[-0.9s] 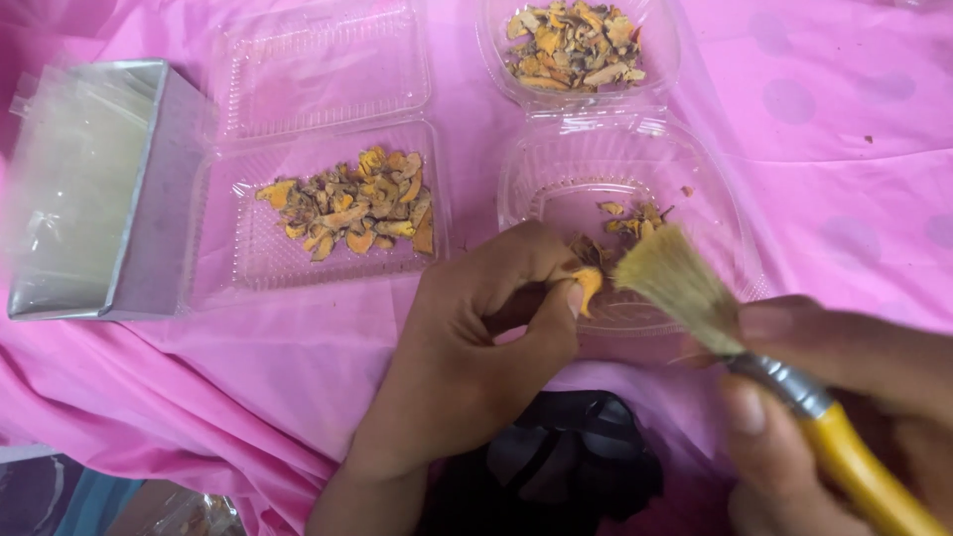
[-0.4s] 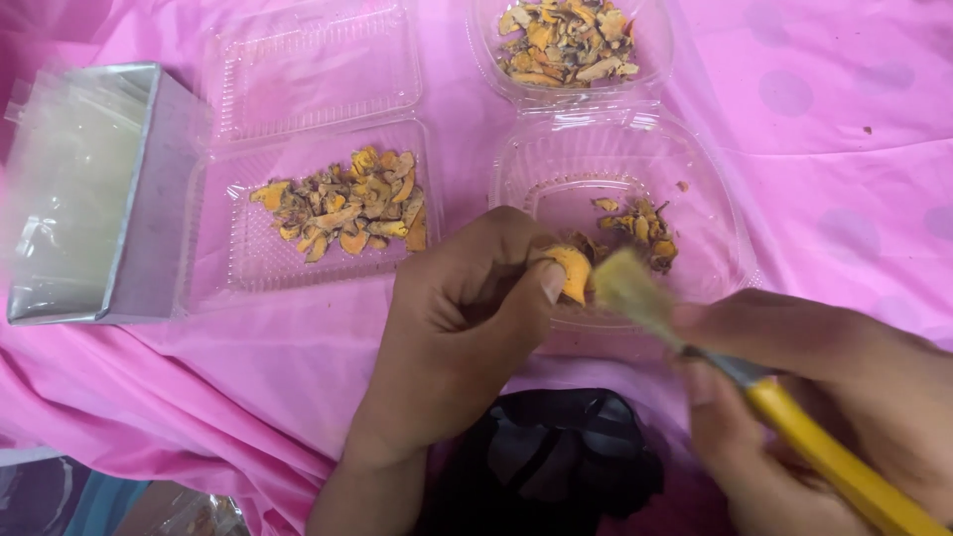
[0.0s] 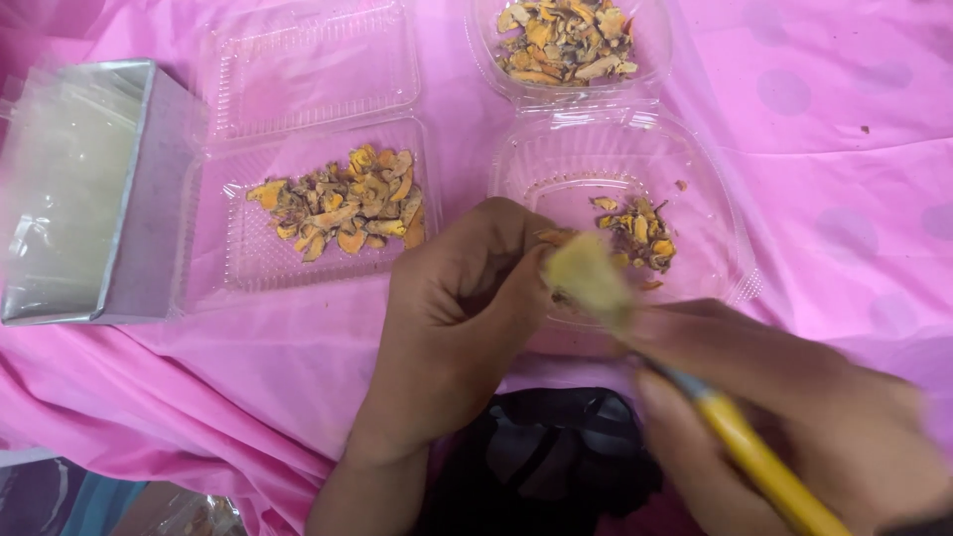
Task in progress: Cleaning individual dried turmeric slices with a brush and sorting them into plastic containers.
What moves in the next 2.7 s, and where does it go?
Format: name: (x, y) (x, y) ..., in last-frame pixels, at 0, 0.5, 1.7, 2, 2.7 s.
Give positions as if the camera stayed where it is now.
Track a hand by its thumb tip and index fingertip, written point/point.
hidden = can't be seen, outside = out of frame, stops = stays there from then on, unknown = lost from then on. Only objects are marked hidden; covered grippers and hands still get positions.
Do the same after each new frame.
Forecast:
yellow-handled brush: (718, 409) (790, 414) (743, 347) (745, 354) (821, 403)
dried turmeric slice: (552, 241) (574, 262) (605, 272) (593, 277) (579, 249)
left hand: (549, 255)/(567, 265) (561, 271)/(560, 279) (572, 281)/(585, 284) (571, 288)/(581, 301) (563, 270)/(563, 277)
right hand: (661, 385)/(658, 329) (708, 372)/(723, 289) (627, 291)/(629, 275) (616, 290)/(619, 272) (707, 338)/(716, 289)

